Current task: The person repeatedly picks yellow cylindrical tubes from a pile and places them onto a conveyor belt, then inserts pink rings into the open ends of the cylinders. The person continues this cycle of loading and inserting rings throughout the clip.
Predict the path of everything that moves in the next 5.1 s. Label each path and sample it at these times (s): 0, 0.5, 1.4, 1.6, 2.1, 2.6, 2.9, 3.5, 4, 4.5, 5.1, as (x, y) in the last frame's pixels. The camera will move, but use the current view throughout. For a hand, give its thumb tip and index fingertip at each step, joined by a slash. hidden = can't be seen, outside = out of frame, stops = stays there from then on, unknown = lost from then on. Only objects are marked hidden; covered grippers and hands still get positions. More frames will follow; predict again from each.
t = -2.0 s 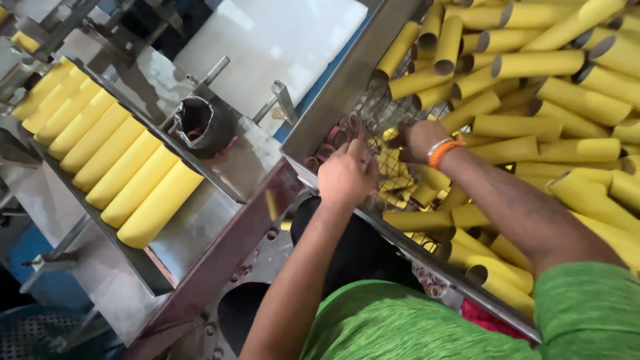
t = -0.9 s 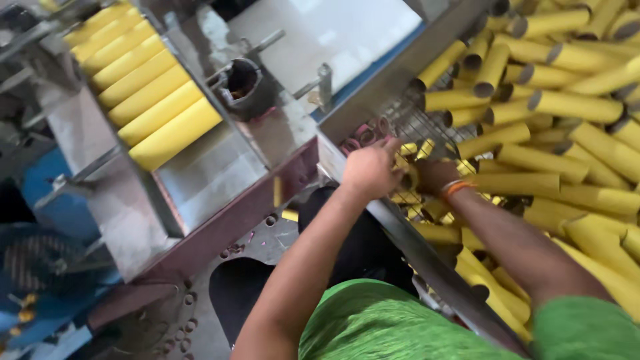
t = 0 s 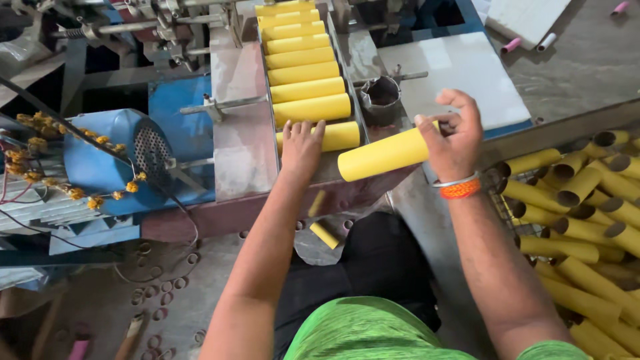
yellow cardboard tube: (320, 138) (312, 91) (312, 91) (312, 91) (312, 91) (312, 91) (312, 91) (312, 91) (312, 91) hidden hidden
yellow cardboard tube: (388, 153) (334, 152) (314, 105) (314, 105) (314, 105) (314, 105) (314, 105) (314, 105) (314, 105) (314, 105) hidden
yellow cardboard tube: hidden hidden (612, 310) (612, 310) (588, 292) (561, 206) (441, 128) (308, 120) (307, 85) stops
yellow cardboard tube: hidden hidden (582, 320) (582, 320) (553, 302) (555, 240) (451, 168) (314, 143) (312, 107) stops
left hand: (318, 136)/(323, 116) (348, 168)/(350, 131) (505, 243)/(499, 225) (507, 243)/(504, 225) (500, 242)/(496, 224) (511, 243)/(523, 197) (448, 197)/(461, 144) (321, 157)/(319, 123) (489, 224)/(509, 194) (516, 239)/(514, 218) (508, 238)/(506, 221)
right hand: (421, 121)/(446, 96) (429, 132)/(450, 114) (499, 267)/(512, 269) (487, 267)/(505, 257) (613, 307)/(619, 313) (594, 232)/(603, 224) (492, 145)/(506, 121) (386, 122)/(392, 116) (517, 273)/(526, 272) (484, 269)/(503, 258) (562, 294)/(575, 295)

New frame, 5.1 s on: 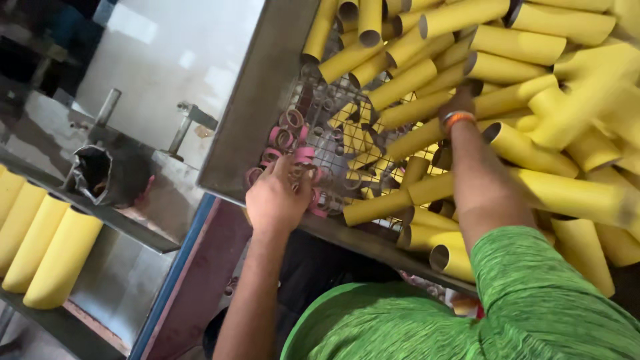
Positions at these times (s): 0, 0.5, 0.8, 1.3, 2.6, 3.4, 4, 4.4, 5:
yellow cardboard tube: hidden (344, 138) (332, 141) (95, 195) (32, 249) (32, 249) (32, 249) (32, 249) hidden
yellow cardboard tube: hidden (360, 170) (351, 161) (132, 219) (55, 261) stops
yellow cardboard tube: hidden hidden hidden hidden (397, 99) (248, 157) (85, 259) (85, 265) (58, 257)
yellow cardboard tube: hidden hidden hidden hidden (396, 121) (276, 204) (113, 283) (112, 285) (76, 271)
left hand: (309, 172)/(294, 160) (299, 166)/(287, 155) (304, 178)/(279, 150) (167, 235)/(86, 223) (312, 179)/(294, 171) (263, 213)/(199, 166) (132, 264)/(58, 251) (143, 274)/(100, 247) (343, 198)/(331, 179)
right hand: (433, 100)/(442, 89) (369, 141)/(370, 124) (352, 124)/(345, 113) (125, 153)/(103, 134) (413, 93)/(431, 74) (298, 138)/(294, 127) (92, 234)/(79, 223) (209, 175)/(204, 162) (419, 101)/(431, 81)

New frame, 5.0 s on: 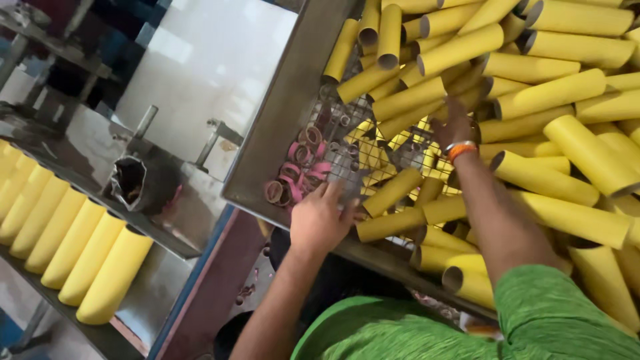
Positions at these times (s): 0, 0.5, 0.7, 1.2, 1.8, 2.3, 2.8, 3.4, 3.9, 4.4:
yellow cardboard tube: (410, 99) (385, 115) (373, 127) (269, 169) (123, 283) (89, 257) stops
yellow cardboard tube: (411, 119) (384, 152) (367, 167) (304, 192) (165, 259) (142, 293) (110, 269) stops
yellow cardboard tube: hidden hidden hidden hidden hidden hidden hidden hidden (389, 173) (177, 216)
yellow cardboard tube: hidden hidden hidden hidden hidden hidden hidden hidden (409, 206) (209, 241)
left hand: (357, 203)/(346, 184) (353, 189)/(341, 185) (353, 190)/(340, 178) (274, 218)/(212, 173) (135, 268)/(98, 266) (181, 271)/(137, 256) (301, 216)/(289, 200) (351, 204)/(338, 188) (353, 206)/(336, 172) (241, 254)/(151, 225)
right hand: (430, 119)/(442, 101) (395, 122)/(403, 113) (387, 141)/(394, 138) (329, 145)/(323, 137) (185, 201)/(158, 181) (274, 173)/(266, 151) (408, 171)/(414, 154) (440, 176)/(432, 165) (396, 161)/(389, 154) (198, 196)/(182, 175)

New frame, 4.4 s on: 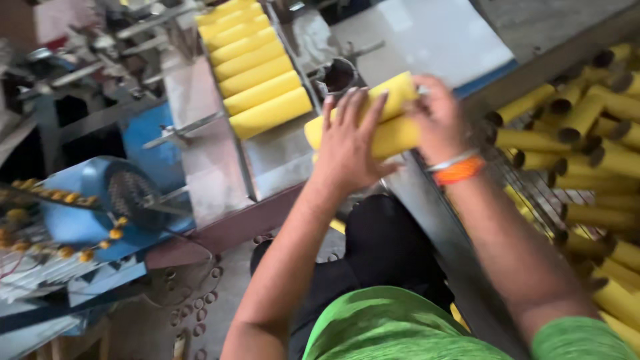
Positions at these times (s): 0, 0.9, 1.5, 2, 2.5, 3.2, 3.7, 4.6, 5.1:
yellow cardboard tube: (360, 110) (252, 94) (252, 94) (252, 94) (252, 94) (252, 94) hidden hidden hidden
yellow cardboard tube: (375, 142) (265, 112) (265, 112) (265, 112) (265, 112) (265, 112) (265, 112) hidden hidden
yellow cardboard tube: hidden outside outside (548, 181) (308, 92) (261, 122) (256, 100) stops
yellow cardboard tube: hidden (639, 326) (638, 329) (560, 223) (318, 133) (272, 145) (262, 118) stops
yellow cardboard tube: hidden hidden hidden hidden hidden hidden hidden (484, 258) (512, 128)
left hand: (398, 165)/(377, 93) (433, 175)/(445, 138) (485, 205)/(486, 180) (492, 202)/(494, 155) (272, 144)/(245, 119) (221, 163)/(202, 136) (371, 189)/(372, 165) (459, 188)/(454, 176) (458, 188)/(447, 131)
right hand: (403, 103)/(409, 80) (507, 265)/(509, 254) (560, 278)/(559, 272) (618, 204)/(606, 187) (340, 95)/(322, 88) (217, 146)/(216, 141) (494, 186)/(492, 178) (492, 237)/(482, 227) (534, 163)/(531, 151)

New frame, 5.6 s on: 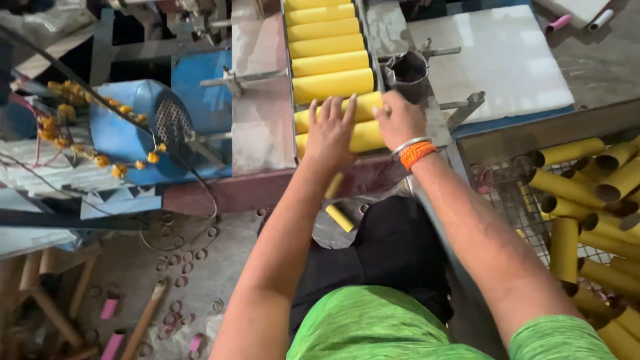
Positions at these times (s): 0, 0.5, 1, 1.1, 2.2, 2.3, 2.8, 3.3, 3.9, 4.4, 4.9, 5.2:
yellow cardboard tube: (338, 112) (325, 66) (325, 66) (325, 66) (325, 66) (325, 66) (325, 66) (325, 66) hidden hidden hidden hidden
yellow cardboard tube: (342, 140) (327, 85) (327, 85) (327, 85) (327, 85) (327, 85) (327, 85) (327, 85) (327, 85) hidden hidden hidden
yellow cardboard tube: hidden hidden hidden hidden (418, 30) (412, 40) (421, 24) (337, 96) (323, 73) stops
yellow cardboard tube: hidden hidden hidden hidden (452, 58) (439, 80) (443, 63) (340, 120) (328, 95) stops
left hand: (357, 157)/(355, 94) (434, 174)/(454, 127) (530, 233)/(538, 206) (527, 231)/(533, 207) (401, 212)/(403, 197) (396, 209)/(397, 193) (380, 187)/(379, 170) (362, 145)/(361, 113) (363, 151)/(372, 129) (353, 157)/(355, 140) (351, 165)/(355, 147) (355, 170)/(353, 152)
right hand: (378, 108)/(381, 105) (548, 237)/(552, 234) (493, 285)/(494, 276) (489, 285)/(488, 280) (459, 18)/(446, 16) (446, 24)/(436, 22) (474, 9)/(469, 6) (386, 88)/(384, 85) (433, 128)/(438, 122) (429, 138)/(433, 131) (429, 138)/(433, 131) (466, 144)/(465, 140)

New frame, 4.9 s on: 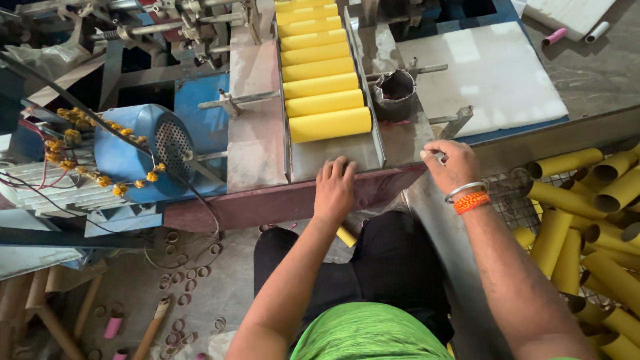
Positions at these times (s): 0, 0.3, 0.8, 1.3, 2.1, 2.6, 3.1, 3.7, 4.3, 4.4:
yellow cardboard tube: hidden hidden hidden hidden (492, 293) (506, 210) (390, 91) (328, 89) stops
yellow cardboard tube: hidden hidden hidden hidden (517, 292) (518, 259) (400, 124) (319, 113) stops
left hand: (350, 181)/(353, 164) (353, 185)/(352, 169) (479, 207)/(485, 187) (507, 235)/(495, 221) (513, 229)/(499, 219) (511, 226)/(509, 193) (421, 149)/(416, 78) (369, 151)/(383, 114) (508, 226)/(501, 204) (506, 227)/(500, 208)
right hand: (424, 154)/(427, 148) (460, 160)/(459, 156) (480, 275)/(481, 269) (525, 234)/(527, 215) (488, 247)/(486, 239) (535, 221)/(528, 216) (457, 91)/(459, 66) (524, 182)/(523, 178) (486, 276)/(480, 253) (482, 283)/(477, 265)

